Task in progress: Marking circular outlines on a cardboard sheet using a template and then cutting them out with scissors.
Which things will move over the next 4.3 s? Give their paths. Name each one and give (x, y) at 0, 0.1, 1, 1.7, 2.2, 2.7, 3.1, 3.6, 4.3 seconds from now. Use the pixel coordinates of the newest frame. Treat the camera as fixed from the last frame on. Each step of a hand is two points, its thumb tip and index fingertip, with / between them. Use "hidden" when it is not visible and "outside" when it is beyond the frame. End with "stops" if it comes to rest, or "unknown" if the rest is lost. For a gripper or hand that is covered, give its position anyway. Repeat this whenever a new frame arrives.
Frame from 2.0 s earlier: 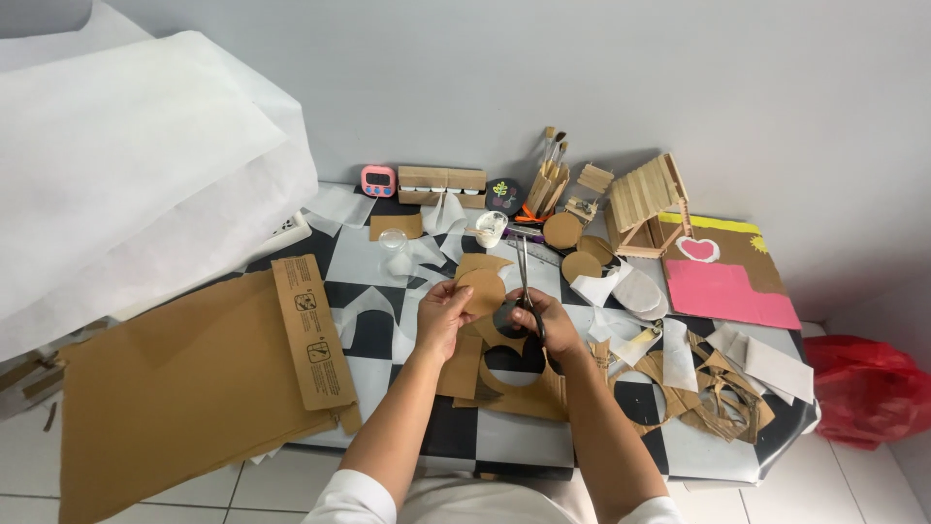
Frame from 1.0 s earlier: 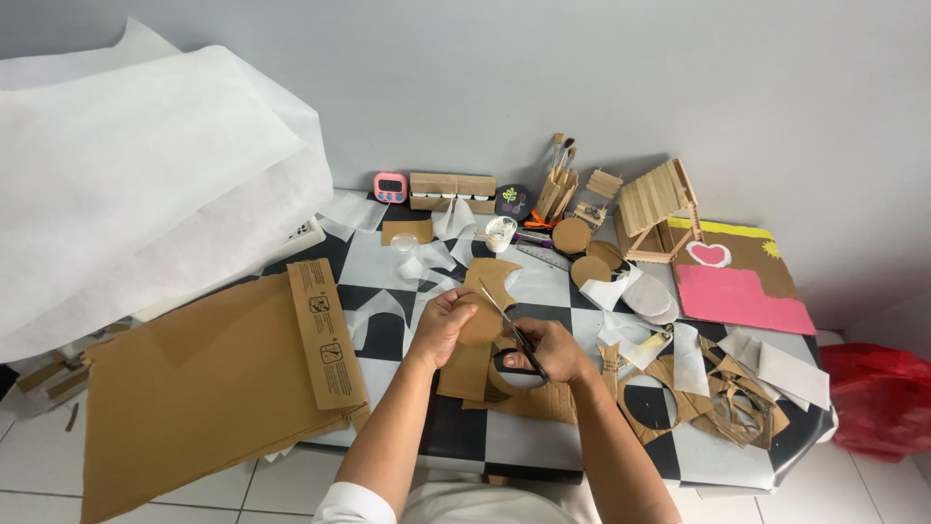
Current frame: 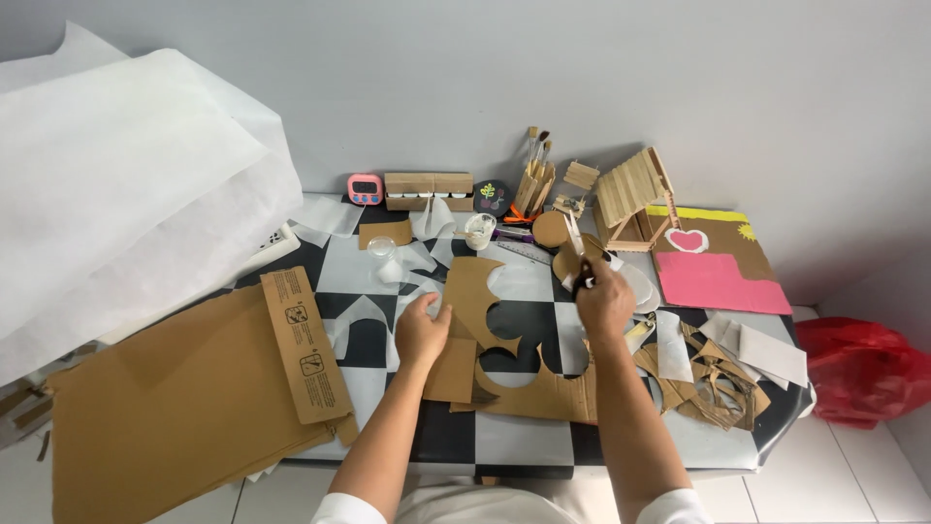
black-handled scissors: (580, 259) (580, 255) (545, 301) (546, 292) stops
cardboard sheet with circular cutouts: (473, 329) (473, 329) (473, 329) (492, 341) stops
clear plastic cup: (384, 258) (384, 258) (384, 258) (482, 305) (482, 301) (482, 300) (486, 296) (487, 285) (487, 257)
left hand: (452, 310)/(439, 300) (455, 315)/(436, 302) (434, 301)/(408, 285) (486, 332)/(475, 283) (476, 331)/(456, 282) (477, 329)/(452, 279) (491, 329)/(469, 296) (493, 324)/(471, 274) (493, 326)/(466, 276)
right hand: (581, 277)/(585, 264) (592, 268)/(591, 256) (560, 319)/(560, 294) (505, 347)/(513, 305) (502, 326)/(507, 307) (501, 322)/(505, 311) (499, 320)/(505, 312) (499, 322)/(507, 314) (552, 256)/(555, 251)

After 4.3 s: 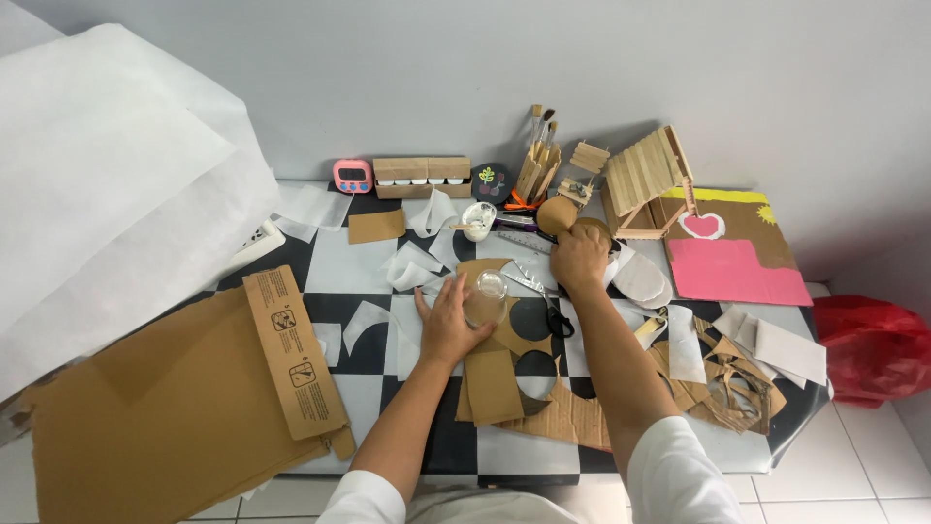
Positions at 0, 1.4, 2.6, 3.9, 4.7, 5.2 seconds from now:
black pencil: hidden (539, 253) (517, 248) (538, 307) (528, 332) (527, 322)
left hand: (493, 327)/(465, 273) (496, 322)/(473, 290) stops
right hand: (557, 246)/(560, 240) (516, 259)/(513, 256) (492, 267)/(489, 264) (522, 307)/(517, 303) (510, 329)/(507, 324) (506, 322)/(511, 325)

